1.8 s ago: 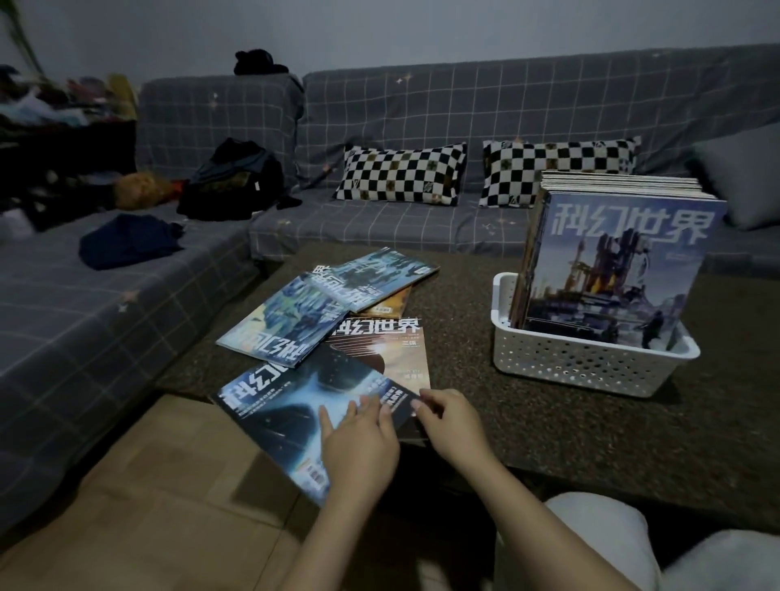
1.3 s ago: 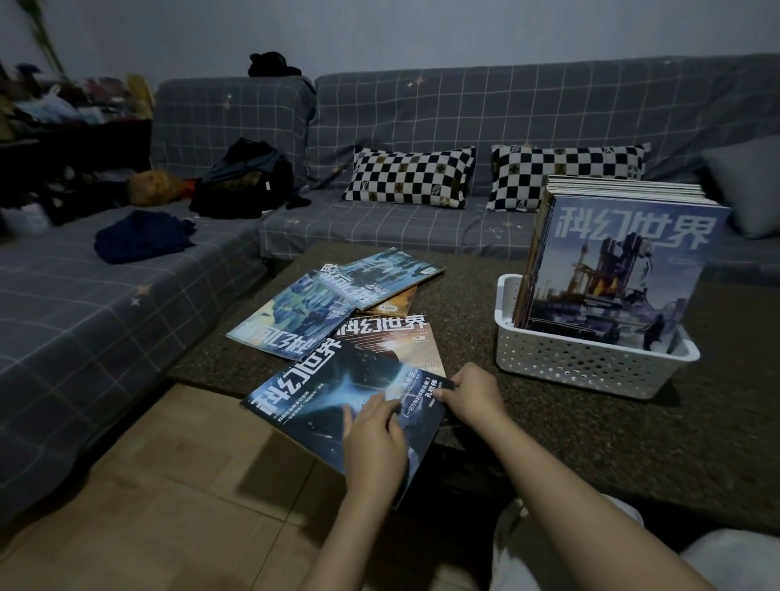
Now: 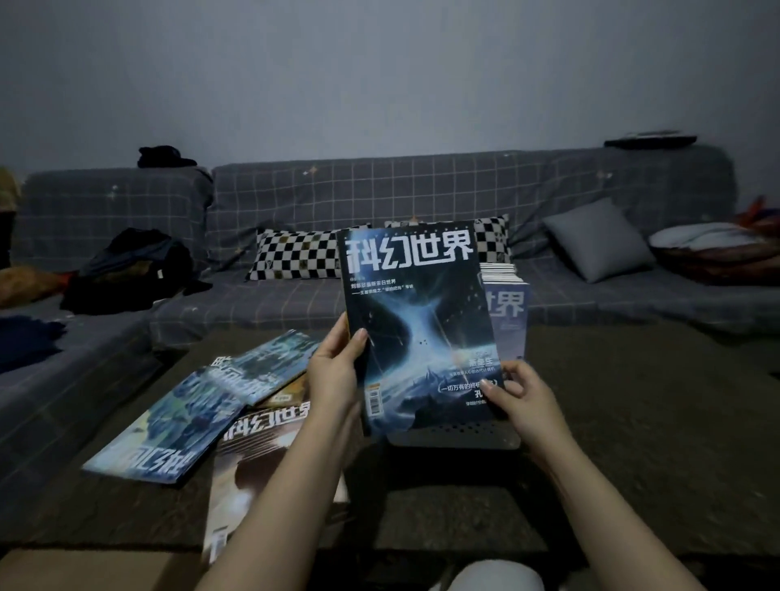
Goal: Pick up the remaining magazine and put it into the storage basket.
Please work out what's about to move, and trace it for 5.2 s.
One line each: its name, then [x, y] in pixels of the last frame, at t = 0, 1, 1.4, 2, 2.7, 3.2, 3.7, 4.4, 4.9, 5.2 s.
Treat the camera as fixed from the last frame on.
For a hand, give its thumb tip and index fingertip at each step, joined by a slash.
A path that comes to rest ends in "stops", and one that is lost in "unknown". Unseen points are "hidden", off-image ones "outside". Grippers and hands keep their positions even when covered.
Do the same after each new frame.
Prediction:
dark blue magazine with glowing light cover: [422, 329] [464, 354] [465, 350] [467, 349] [467, 349] [467, 349] [467, 349] hidden hidden hidden
brown magazine with dark sphere cover: [258, 469] [258, 469] [258, 469] [275, 474] [313, 525] [345, 436] [438, 327] [460, 364] [462, 363] [491, 363]
left hand: [368, 339]/[356, 311] [414, 360]/[405, 350] [397, 364]/[391, 354] [258, 504]/[251, 489] [261, 534]/[250, 540] [284, 453]/[276, 449] [386, 339]/[378, 335] [416, 366]/[413, 367] [399, 357]/[391, 352] [313, 376]/[320, 372]
right hand: [480, 382]/[486, 370] [514, 370]/[518, 372] [478, 387]/[481, 378] [344, 482]/[346, 476] [371, 523]/[394, 540] [403, 461]/[411, 445] [490, 348]/[493, 337] [513, 373]/[521, 369] [480, 378]/[486, 369] [370, 392]/[373, 381]

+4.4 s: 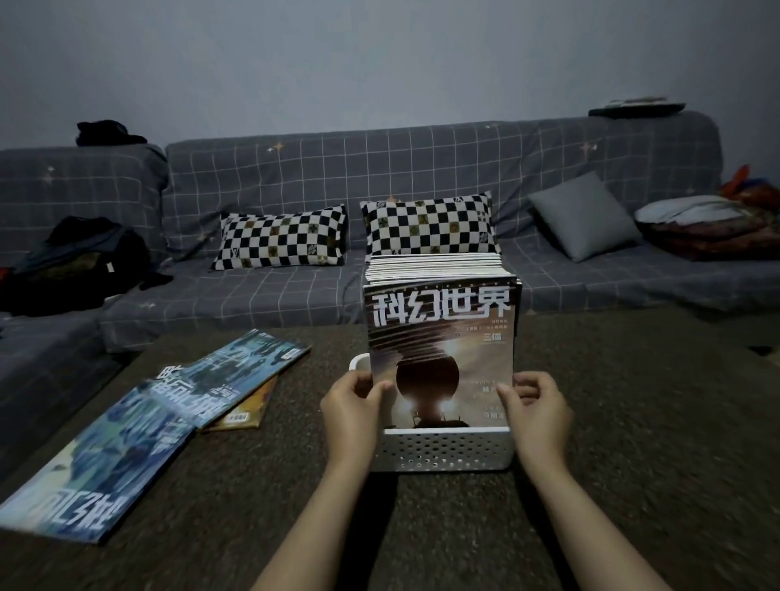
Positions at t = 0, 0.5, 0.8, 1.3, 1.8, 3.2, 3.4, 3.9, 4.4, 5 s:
brown magazine with dark sphere cover: [441, 366] [444, 363] [476, 362] [476, 362] [476, 362] [476, 362] [476, 362] [476, 362] hidden hidden
blue-green magazine with mountain cover: [100, 461] [100, 461] [100, 461] [99, 458] [151, 494] [404, 423] [431, 356] [443, 324] [446, 362] [446, 361]
left hand: [387, 382]/[384, 384] [366, 376]/[357, 367] [258, 406]/[269, 398] [153, 469]/[137, 457] [143, 494]/[135, 474] [361, 353]/[352, 358] [362, 318]/[355, 327] [388, 315]/[384, 320] [382, 363]/[374, 370] [332, 372]/[338, 377]
right hand: [502, 385]/[511, 381] [463, 397]/[470, 385] [330, 422]/[333, 408] [204, 475]/[210, 457] [200, 487]/[221, 461] [470, 325]/[496, 289] [524, 307]/[542, 285] [495, 331]/[513, 316] [514, 357]/[520, 362] [392, 388]/[397, 382]

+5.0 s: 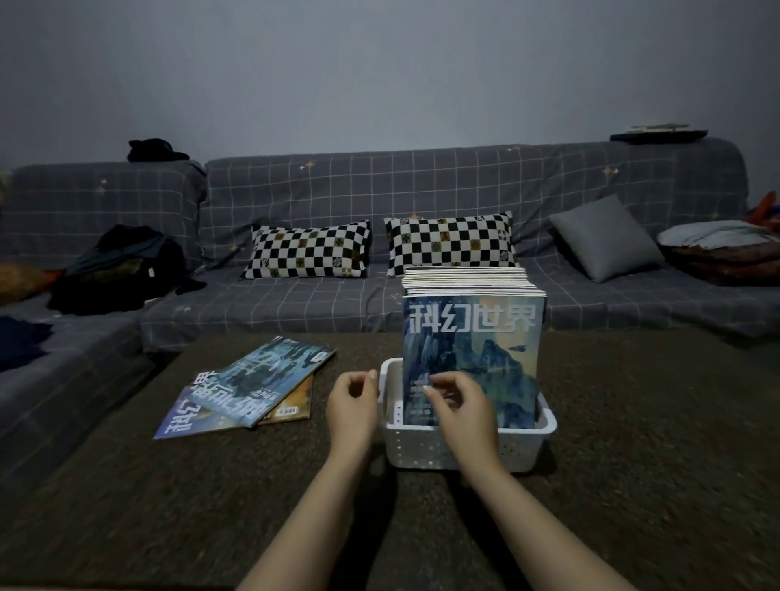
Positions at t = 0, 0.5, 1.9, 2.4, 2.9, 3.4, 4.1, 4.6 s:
teal magazine with robot cover: [262, 379] [262, 379] [268, 494] [265, 484] [262, 499] [257, 466] [446, 319] [481, 332]
purple and orange magazine with planet cover: [213, 417] [213, 417] [208, 529] [212, 512] stops
left hand: [370, 370]/[375, 374] [263, 409]/[265, 402] [236, 578]/[238, 524] [186, 516]/[184, 519] [223, 512]/[210, 496] [241, 466]/[224, 420] [376, 318]/[358, 273] [420, 335]/[400, 305]
right hand: [425, 386]/[429, 381] [299, 418]/[303, 401] [303, 540]/[312, 508] [293, 505]/[329, 465] [289, 539]/[337, 505] [289, 527]/[328, 449] [492, 343]/[523, 286] [525, 350]/[557, 305]

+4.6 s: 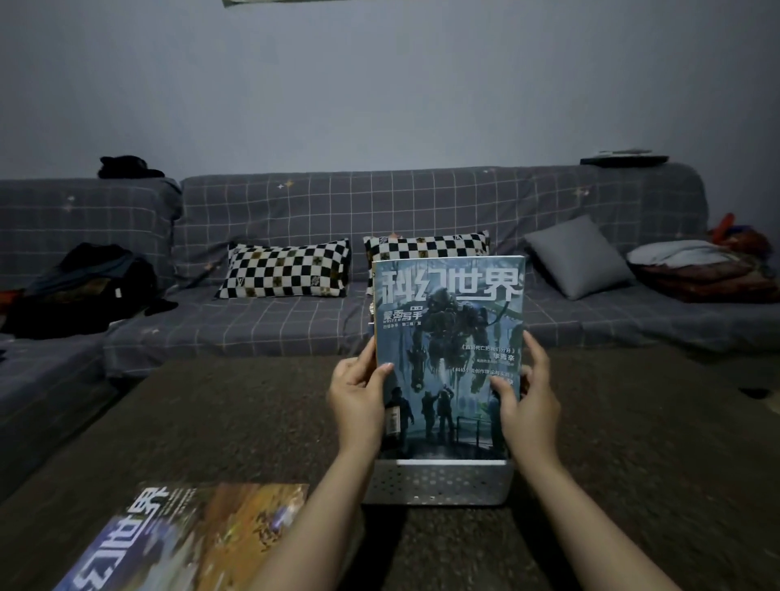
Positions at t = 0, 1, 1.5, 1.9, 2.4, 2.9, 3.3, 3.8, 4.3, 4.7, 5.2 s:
teal magazine with robot cover: [448, 359] [437, 400] [436, 395] [437, 395] [437, 395] [437, 395] [437, 395] [437, 395] hidden hidden hidden
purple and orange magazine with planet cover: [189, 542] [189, 542] [189, 542] [189, 542] [208, 543] [230, 581] [251, 548] [377, 388] [441, 374] [432, 394] [436, 399]
left hand: [387, 363]/[366, 332] [372, 397]/[369, 394] [379, 404]/[370, 390] [306, 453]/[301, 440] [260, 556]/[257, 520] outside outside [295, 429]/[293, 418] [394, 390]/[378, 389] [387, 408]/[363, 407] [402, 329]/[389, 326]
right hand: [494, 376]/[524, 331] [488, 410]/[503, 380] [483, 427]/[507, 391] [361, 476]/[360, 452] [294, 535]/[301, 508] [265, 587]/[297, 546] outside/[292, 579] [424, 423]/[433, 409] [495, 388]/[496, 387] [485, 409]/[503, 401] [472, 343]/[487, 323]

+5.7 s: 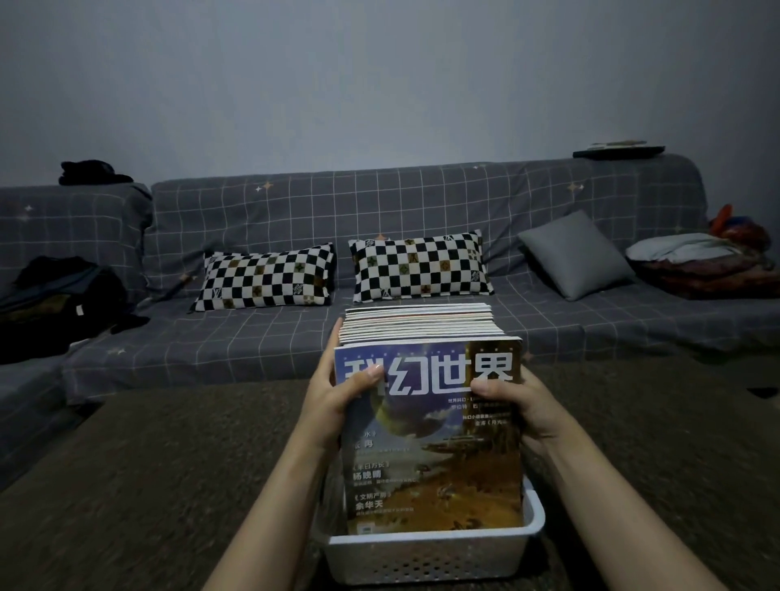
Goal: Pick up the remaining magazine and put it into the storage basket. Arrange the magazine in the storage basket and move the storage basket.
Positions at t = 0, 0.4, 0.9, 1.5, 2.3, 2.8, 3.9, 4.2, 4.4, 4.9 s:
purple and orange magazine with planet cover: [431, 441] [426, 443] [429, 455] [428, 454] [427, 455] [531, 433] [721, 329] [721, 319] [718, 316] [718, 313]
white perforated storage basket: [429, 553] [429, 553] [429, 553] [429, 553] [426, 548] [513, 523] [685, 403] [685, 386] [682, 381] [679, 377]
stack of magazines with purple city cover: [422, 324] [416, 323] [416, 338] [415, 332] [419, 333] [513, 319] [690, 263] [691, 257] stops
left hand: [381, 374]/[355, 325] [375, 380]/[336, 311] [362, 331]/[339, 300] [357, 332]/[340, 313] [358, 450]/[323, 434] [462, 432]/[417, 416] [653, 337]/[601, 344] [669, 339]/[607, 333] [673, 345]/[610, 332] [660, 346]/[604, 329]
right hand: [475, 398]/[464, 358] [469, 397]/[459, 352] [482, 339]/[479, 309] [498, 313]/[487, 298] [474, 454]/[495, 445] [565, 437]/[601, 441] [730, 374]/[750, 372] [733, 355]/[747, 355] [731, 349]/[743, 351] [733, 346]/[736, 354]

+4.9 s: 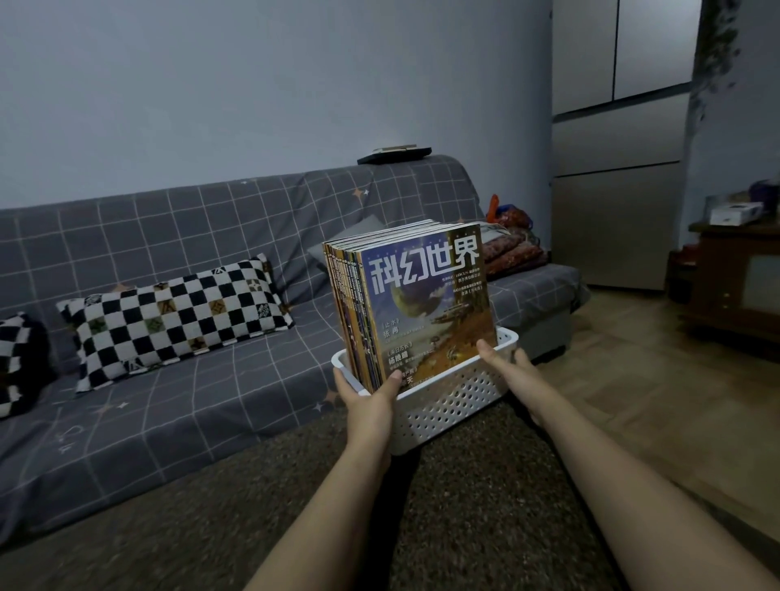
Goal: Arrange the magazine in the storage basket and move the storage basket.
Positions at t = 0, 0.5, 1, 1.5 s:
left hand: [398, 370]/[338, 361] [407, 366]/[343, 356] [408, 369]/[349, 358] [403, 369]/[355, 362]
right hand: [476, 344]/[493, 346] [477, 339]/[501, 341] [483, 343]/[505, 341] [491, 347]/[515, 354]

